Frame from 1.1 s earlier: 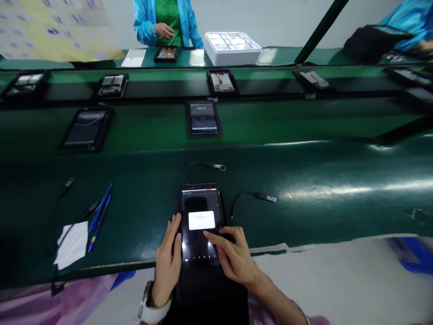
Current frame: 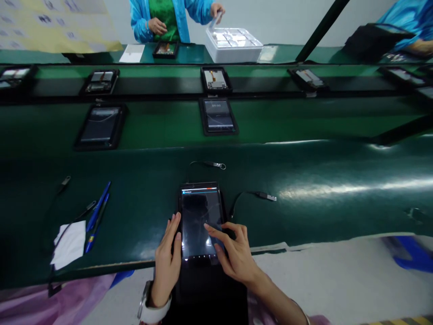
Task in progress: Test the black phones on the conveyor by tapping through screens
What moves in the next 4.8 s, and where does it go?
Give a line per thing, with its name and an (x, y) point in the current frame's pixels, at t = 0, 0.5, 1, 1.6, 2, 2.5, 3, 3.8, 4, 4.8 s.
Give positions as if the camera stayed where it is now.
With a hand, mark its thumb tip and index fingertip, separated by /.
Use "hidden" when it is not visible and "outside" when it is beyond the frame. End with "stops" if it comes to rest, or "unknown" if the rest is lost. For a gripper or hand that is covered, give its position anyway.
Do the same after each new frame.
right hand: (220, 241)/(208, 232) (218, 264)/(204, 261) (225, 267)/(213, 265) (225, 267)/(214, 266) (226, 268)/(214, 266) (226, 270)/(213, 268) (221, 269)/(209, 265) (225, 272)/(213, 270) (225, 272)/(213, 270) (227, 211)/(224, 194)

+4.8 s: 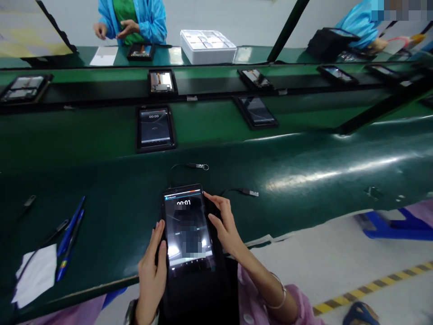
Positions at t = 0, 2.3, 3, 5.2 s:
black touchscreen tablet phone: (187, 230) (184, 235) (175, 249) (148, 263)
left hand: (164, 242)/(161, 223) (171, 267)/(149, 234) (172, 294)/(134, 253) outside/(83, 289)

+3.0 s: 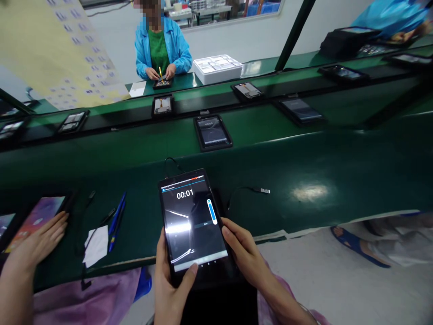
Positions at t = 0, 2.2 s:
black touchscreen tablet phone: (194, 227) (175, 229)
left hand: (193, 252)/(164, 227) (164, 266)/(136, 237)
right hand: (225, 229)/(216, 219) (210, 227)/(202, 212)

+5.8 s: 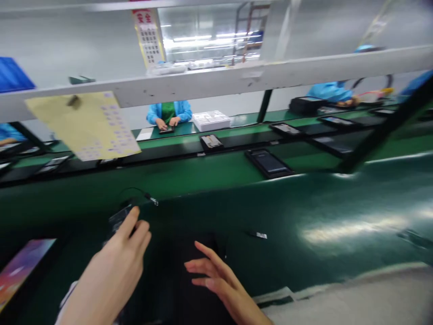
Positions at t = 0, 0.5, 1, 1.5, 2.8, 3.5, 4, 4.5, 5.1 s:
black touchscreen tablet phone: (123, 237) (116, 274) (120, 283) (139, 282) hidden (174, 282) (196, 273) stops
left hand: (125, 258)/(130, 251) (131, 253)/(131, 253) (143, 248)/(152, 252) (96, 319)/(107, 289) unknown
right hand: (205, 282)/(195, 245) (192, 300)/(179, 257) outside/(140, 269) (147, 315)/(159, 256) unknown

